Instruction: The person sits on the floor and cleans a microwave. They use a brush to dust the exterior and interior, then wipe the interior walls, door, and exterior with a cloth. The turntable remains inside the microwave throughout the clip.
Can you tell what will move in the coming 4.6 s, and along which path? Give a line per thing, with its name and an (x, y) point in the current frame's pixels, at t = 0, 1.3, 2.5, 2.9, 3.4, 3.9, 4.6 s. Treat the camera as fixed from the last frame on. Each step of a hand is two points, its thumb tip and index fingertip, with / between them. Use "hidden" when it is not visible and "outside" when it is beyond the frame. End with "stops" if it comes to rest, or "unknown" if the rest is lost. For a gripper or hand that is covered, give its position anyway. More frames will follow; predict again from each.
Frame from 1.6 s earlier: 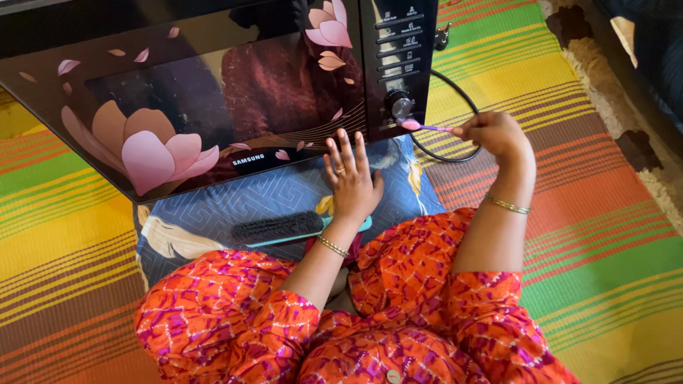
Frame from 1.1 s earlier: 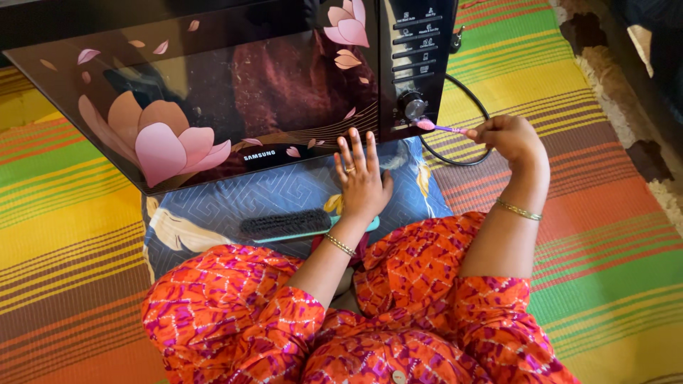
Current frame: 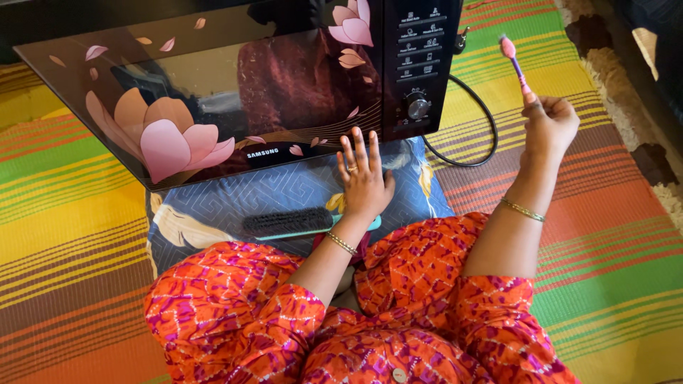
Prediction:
pink and purple toothbrush: (522, 79) (494, 64) (204, 192) (203, 196) (266, 192) (275, 224) (277, 219)
teal dusting brush with black bristles: (306, 226) (306, 226) (306, 221) (315, 214) (254, 186) (201, 163) (256, 66)
left hand: (390, 173)/(370, 133) (387, 169)/(370, 130) (217, 194)/(215, 188) (219, 193)/(217, 185) (266, 188)/(259, 181) (277, 218)/(264, 197) (356, 276)/(362, 257)
right hand: (528, 91)/(532, 102) (494, 67)/(507, 78) (323, 237)/(333, 209) (332, 234)/(346, 225) (276, 218)/(291, 216) (224, 211)/(240, 194) (243, 124)/(262, 119)

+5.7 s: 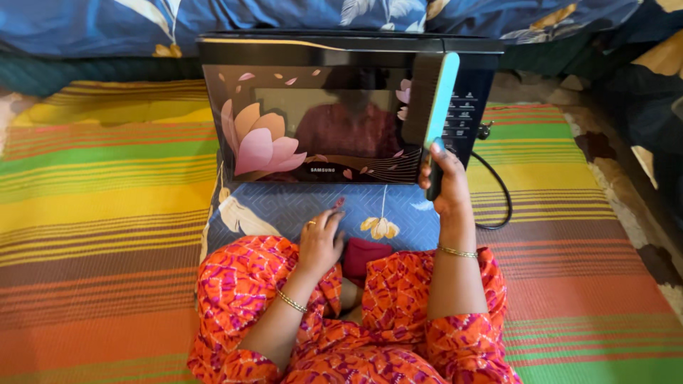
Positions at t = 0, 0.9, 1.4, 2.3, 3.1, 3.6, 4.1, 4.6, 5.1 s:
teal dusting brush with black bristles: (434, 112) (367, 144) (319, 193) (391, 142) (357, 158) (467, 120) (457, 127) (323, 186) (418, 132)
left hand: (342, 232)/(341, 213) (223, 171)/(234, 167) (217, 169)/(221, 167) (348, 227)/(357, 223) (361, 231)/(362, 212) (356, 203)/(359, 180) (342, 187)/(320, 154) (299, 167)/(272, 146) (288, 165)/(264, 143)
right hand: (437, 147)/(432, 158) (371, 164)/(375, 182) (333, 198)/(344, 211) (400, 164)/(384, 185) (363, 186)/(362, 193) (450, 155)/(451, 160) (451, 152)/(438, 168) (333, 201)/(340, 214) (410, 157)/(411, 170)

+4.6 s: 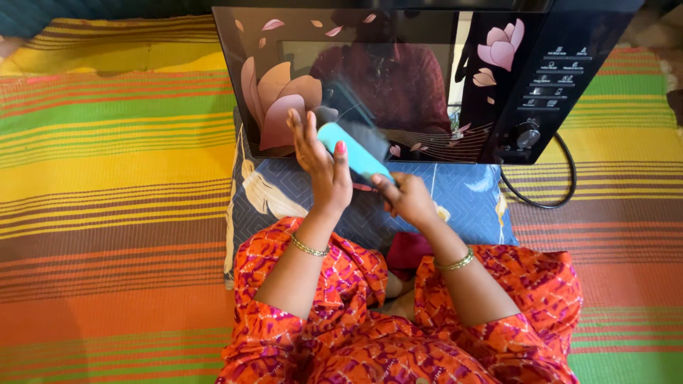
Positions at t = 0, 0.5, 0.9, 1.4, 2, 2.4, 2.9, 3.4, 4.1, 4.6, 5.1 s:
teal dusting brush with black bristles: (363, 158) (496, 97) (383, 147) (412, 126) (324, 181) (309, 99) (428, 79) (495, 89) (557, 92) (564, 104) (429, 122)
left hand: (342, 143)/(307, 112) (329, 142)/(297, 109) (311, 140)/(281, 108) (294, 136)/(270, 112) (273, 139)/(236, 114) (301, 139)/(261, 112) (375, 146)/(351, 115) (382, 153)/(367, 122) (379, 154)/(365, 122) (378, 153)/(363, 121) (358, 150)/(327, 122)
right hand: (375, 178)/(380, 192) (481, 131)/(477, 145) (390, 174)/(408, 190) (415, 154)/(423, 161) (337, 194)/(353, 206) (322, 134)/(333, 145) (429, 111)/(431, 135) (496, 117)/(489, 143) (560, 118)/(536, 140) (542, 126)/(538, 145) (420, 150)/(442, 167)

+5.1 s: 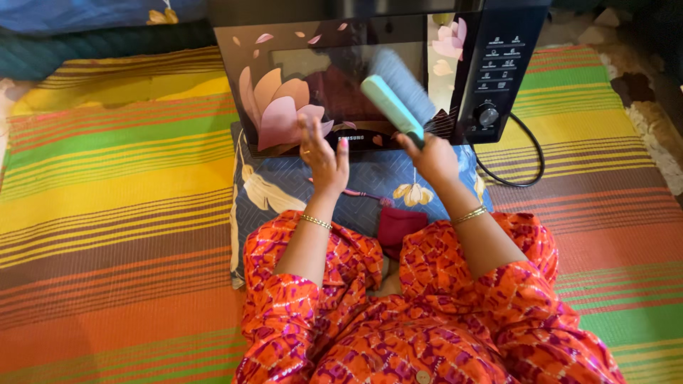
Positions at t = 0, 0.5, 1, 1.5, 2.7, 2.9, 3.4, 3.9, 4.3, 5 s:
teal dusting brush with black bristles: (403, 112) (339, 162) (288, 68) (296, 180) (503, 42) (486, 48) (603, 45) (548, 87) (558, 77) (512, 51)
black microwave door with flower print: (347, 85) (347, 85) (347, 85) (347, 85) (347, 85) (347, 85) (342, 77) (362, 84) (369, 83) (352, 135)
left hand: (343, 140)/(313, 117) (240, 142)/(214, 152) (226, 147)/(212, 155) (236, 141)/(204, 143) (387, 109)/(372, 78) (438, 44)/(448, 9) outside outside outside (412, 16)/outside
right hand: (397, 137)/(420, 151) (358, 177)/(379, 164) (300, 96)/(331, 93) (308, 192)/(339, 194) (498, 76)/(482, 101) (488, 78)/(478, 99) (570, 74)/(543, 93) (549, 119)/(518, 140) (556, 113)/(524, 138) (501, 77)/(486, 100)

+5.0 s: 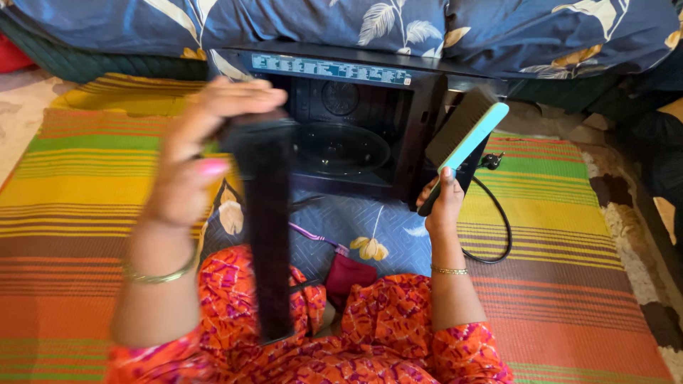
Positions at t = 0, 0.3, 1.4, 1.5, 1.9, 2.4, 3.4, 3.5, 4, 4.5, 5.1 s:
teal dusting brush with black bristles: (462, 146) (459, 147) (405, 163) (404, 158) (404, 147) (404, 157) hidden hidden (540, 341) (452, 162) (499, 177)
black microwave door with flower print: (259, 208) (165, 204) (132, 183) (146, 174) stops
dark red cloth: (348, 274) (348, 274) (348, 274) (348, 274) (348, 274) (348, 274) (348, 274) (348, 274) (348, 274) (355, 281) (359, 253)
left hand: (223, 157)/(263, 108) (84, 194)/(60, 109) (111, 255)/(45, 264) (139, 253)/(68, 247) (373, 289)/(370, 270) (377, 319)/(380, 302) (340, 243)/(336, 238) (342, 251)/(341, 237) (342, 271)/(346, 255) (351, 284)/(357, 258) (342, 238)/(336, 231)
right hand: (449, 167)/(437, 184) (446, 168)/(434, 185) (400, 181)/(404, 191) (397, 177)/(403, 188) (389, 162)/(392, 183) (385, 177)/(389, 201) unknown

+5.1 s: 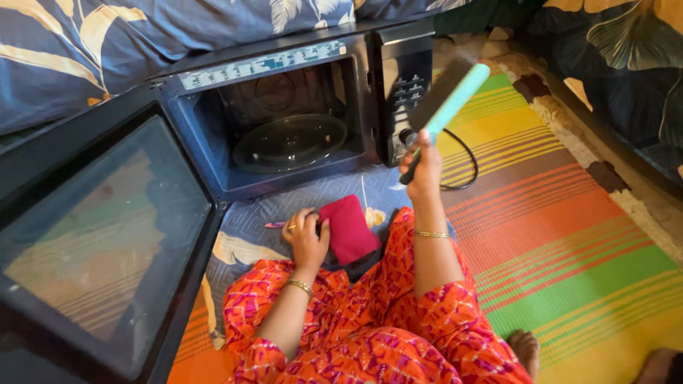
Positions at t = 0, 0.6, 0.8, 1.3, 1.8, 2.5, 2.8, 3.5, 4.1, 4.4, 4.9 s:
teal dusting brush with black bristles: (443, 110) (428, 102) (413, 109) (392, 121) (434, 117) (397, 121) (397, 124) (293, 132) (206, 148) (257, 205) (213, 175)
dark red cloth: (348, 229) (339, 245) stops
left hand: (327, 222)/(319, 218) (388, 167)/(381, 133) (392, 169)/(380, 136) (388, 172)/(375, 144) (380, 178)/(374, 146) (382, 176)/(375, 146) (374, 185)/(374, 164) (246, 208)/(235, 208) (236, 214)/(237, 204) (230, 218)/(234, 201) (229, 218)/(236, 203)
right hand: (425, 136)/(418, 149) (408, 134)/(406, 145) (403, 134)/(401, 145) (378, 145)/(381, 155) (405, 137)/(405, 151) (386, 147)/(386, 157) (379, 144)/(386, 151) (293, 160)/(314, 168) (218, 159)/(230, 187) (266, 201)/(290, 219) (221, 183)/(234, 211)

